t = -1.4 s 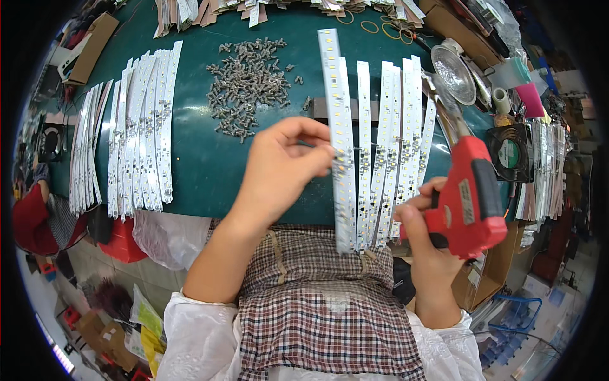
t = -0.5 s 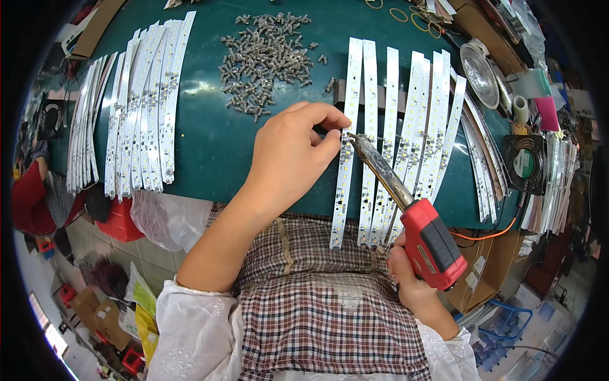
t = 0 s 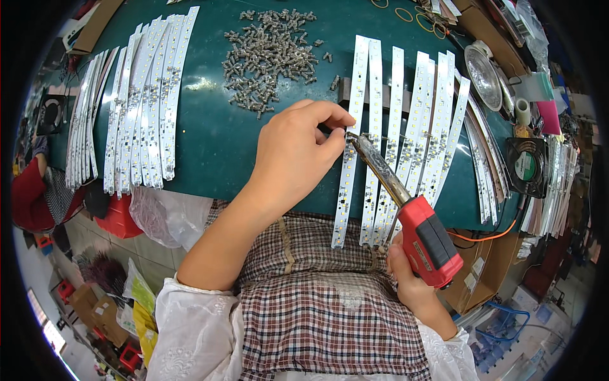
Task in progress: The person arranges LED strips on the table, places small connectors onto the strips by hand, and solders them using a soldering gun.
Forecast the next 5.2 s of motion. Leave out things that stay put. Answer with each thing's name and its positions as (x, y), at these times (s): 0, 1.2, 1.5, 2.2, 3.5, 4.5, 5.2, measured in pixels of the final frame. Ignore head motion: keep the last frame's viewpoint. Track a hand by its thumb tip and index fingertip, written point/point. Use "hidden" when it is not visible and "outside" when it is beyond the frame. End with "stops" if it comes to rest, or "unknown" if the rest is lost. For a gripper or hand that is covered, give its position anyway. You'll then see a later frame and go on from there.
red soldering gun: (419, 227) (503, 143) (527, 154) (539, 173) (555, 232) (499, 174) (492, 178)
white LED strip: (350, 148) (352, 141) (352, 141) (367, 148) (415, 151) hidden hidden
white LED strip: (374, 141) (374, 141) (374, 141) (390, 154) hidden hidden hidden
white LED strip: (392, 148) (392, 148) (392, 148) (422, 156) hidden hidden hidden
white LED strip: hidden hidden (508, 131) (521, 151) (528, 210) (443, 164) (438, 170)
small gray connector: hidden hidden hidden hidden hidden (421, 161) (421, 184)
left hand: (336, 132)/(344, 120) (329, 101)/(332, 94) (383, 43)/(365, 23) (437, 47)/(408, 53) (394, 85)/(394, 78) (399, 156)/(398, 145) (404, 180)/(405, 166)
right hand: (386, 250)/(392, 242) (496, 161)/(512, 148) (512, 163)/(529, 160) (518, 171)/(535, 173) (511, 234)/(535, 209) (433, 191)/(459, 170) (426, 194)/(449, 174)

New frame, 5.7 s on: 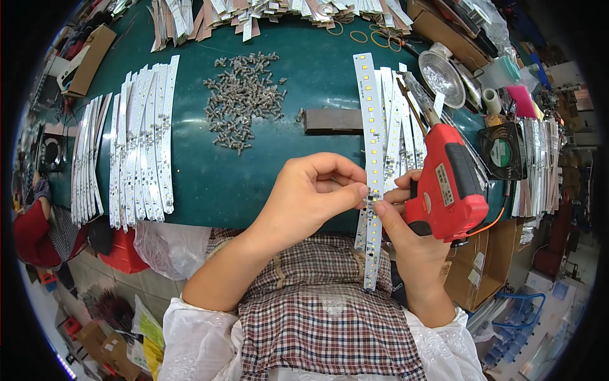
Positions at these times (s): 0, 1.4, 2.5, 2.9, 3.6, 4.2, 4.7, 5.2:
red soldering gun: (448, 179) (412, 236) (498, 158) (467, 131) (500, 151) (556, 213) (487, 155) (469, 153)
white LED strip: (374, 176) (347, 164) (357, 158) stops
white LED strip: hidden hidden hidden hidden hidden (541, 173) (416, 147) (400, 152)
small gray connector: (367, 191) (343, 156) (352, 154) (352, 154) (352, 154) (352, 154) hidden hidden
small gray connector: hidden hidden hidden hidden hidden (327, 98) (393, 166) (392, 170)
left hand: (364, 190)/(362, 180) (337, 158)/(341, 148) (342, 171)/(343, 145) (334, 152)/(335, 134) (288, 94)/(277, 90) (322, 95)/(322, 86) (382, 162)/(383, 155) (382, 167)/(384, 161)
right hand: (380, 204)/(404, 177) (384, 255)/(390, 251) (477, 170)/(496, 159) (467, 150)/(480, 133) (493, 171)/(507, 155) (532, 178)/(541, 181) (425, 186)/(453, 149) (407, 192)/(430, 154)

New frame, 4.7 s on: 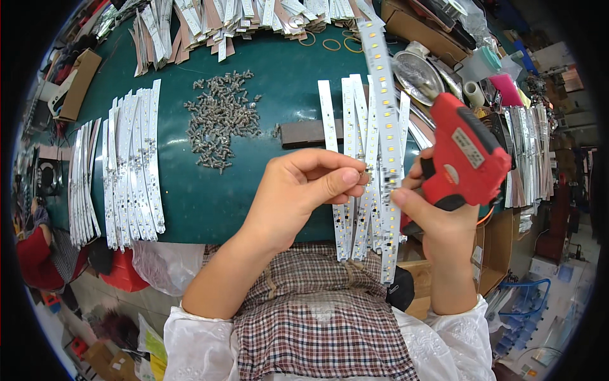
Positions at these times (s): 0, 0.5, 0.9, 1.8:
red soldering gun: (464, 152) (445, 152) (442, 155) (417, 166)
white LED strip: (389, 152) (373, 158) (376, 159) (357, 168)
small gray connector: (366, 173) (366, 178) (367, 180) (352, 182)
left hand: (354, 171)/(357, 163) (355, 176)/(358, 169) (355, 176)/(360, 171) (349, 181)/(346, 177)
right hand: (400, 191)/(429, 150) (383, 198)/(406, 157) (381, 201)/(403, 160) (363, 207)/(380, 175)

